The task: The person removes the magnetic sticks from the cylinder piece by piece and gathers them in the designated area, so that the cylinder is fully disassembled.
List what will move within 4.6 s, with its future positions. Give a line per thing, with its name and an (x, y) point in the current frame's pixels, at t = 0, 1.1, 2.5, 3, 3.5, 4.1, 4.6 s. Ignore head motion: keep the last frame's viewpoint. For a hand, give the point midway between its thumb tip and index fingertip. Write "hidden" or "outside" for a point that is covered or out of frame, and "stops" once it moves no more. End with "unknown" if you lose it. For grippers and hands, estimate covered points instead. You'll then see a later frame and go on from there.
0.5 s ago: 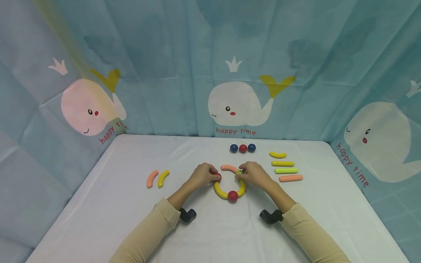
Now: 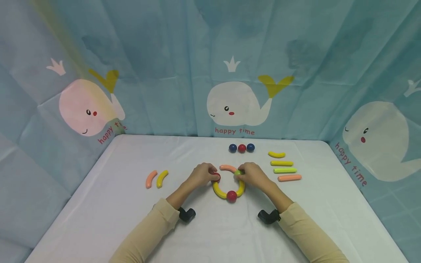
pink curved magnetic stick: (228, 168) (231, 168) (176, 171) (172, 175) (172, 175) stops
left hand: (214, 176) (230, 170) (173, 173) (167, 177) (166, 181) (196, 174) (215, 179)

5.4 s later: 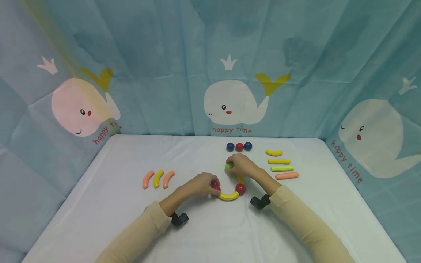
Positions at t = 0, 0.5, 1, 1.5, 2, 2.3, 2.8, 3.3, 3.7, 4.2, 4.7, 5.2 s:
green magnetic ball: (229, 167) (218, 174) (215, 178) (216, 179) (215, 178) (216, 177) (214, 177) (213, 173) (215, 159) (218, 148) (218, 147) (215, 150)
yellow curved magnetic stick: (240, 178) (235, 178) (231, 178) (226, 178) stops
yellow curved magnetic stick: (229, 197) (239, 200) (243, 200) stops
red magnetic ball: (216, 188) (227, 203) (233, 209) (236, 212) stops
left hand: (216, 193) (226, 208) (233, 214) (221, 200) (213, 180) (213, 180) (211, 179) (211, 175) (213, 160) (215, 147) (214, 146) (219, 157)
right hand: (223, 170) (213, 176) (209, 180) (216, 176) (221, 180) (221, 180) (222, 180) (226, 181) (230, 184) stops

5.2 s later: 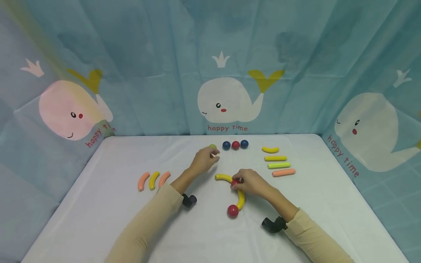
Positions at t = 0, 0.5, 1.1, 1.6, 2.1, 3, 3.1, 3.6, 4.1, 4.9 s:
yellow curved magnetic stick: (224, 177) (227, 177) (226, 176) (197, 175) (177, 179) (173, 180) stops
left hand: (215, 156) (223, 179) (222, 180) (194, 175) (171, 180) (186, 179) (197, 183) (232, 211) stops
right hand: (228, 187) (229, 187) (230, 188) (230, 187) (230, 187) (230, 187) (230, 187) (230, 188) (230, 189) (235, 180)

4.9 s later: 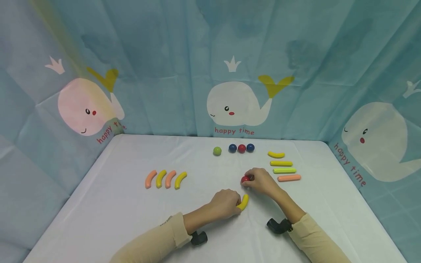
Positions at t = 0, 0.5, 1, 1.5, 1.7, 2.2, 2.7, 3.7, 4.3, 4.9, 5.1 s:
red magnetic ball: (245, 180) (243, 166) (232, 150) (225, 146) stops
yellow curved magnetic stick: (244, 202) (244, 203) (244, 203) (244, 203) (244, 203) (244, 203) (244, 203) (239, 205) (237, 207) stops
red magnetic ball: hidden hidden hidden hidden hidden hidden hidden (227, 205) (227, 205) (220, 191) (210, 172)
left hand: (236, 212) (236, 211) (236, 211) (236, 212) (236, 212) (237, 211) (236, 212) (226, 209) (225, 208) (218, 193) (207, 174)
right hand: (240, 182) (237, 167) (225, 150) (219, 146) (218, 147) (219, 149) (219, 148) (231, 195) (234, 210) stops

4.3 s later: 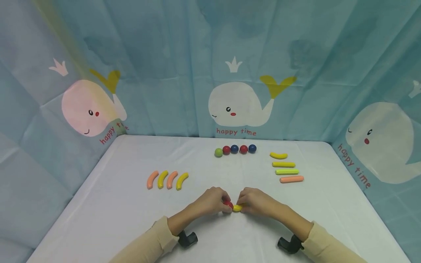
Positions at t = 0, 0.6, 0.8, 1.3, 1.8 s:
red magnetic ball: (228, 206) (221, 192) (211, 173) (205, 155) (205, 152)
left hand: (226, 209) (219, 194) (208, 175) (202, 155) (201, 151)

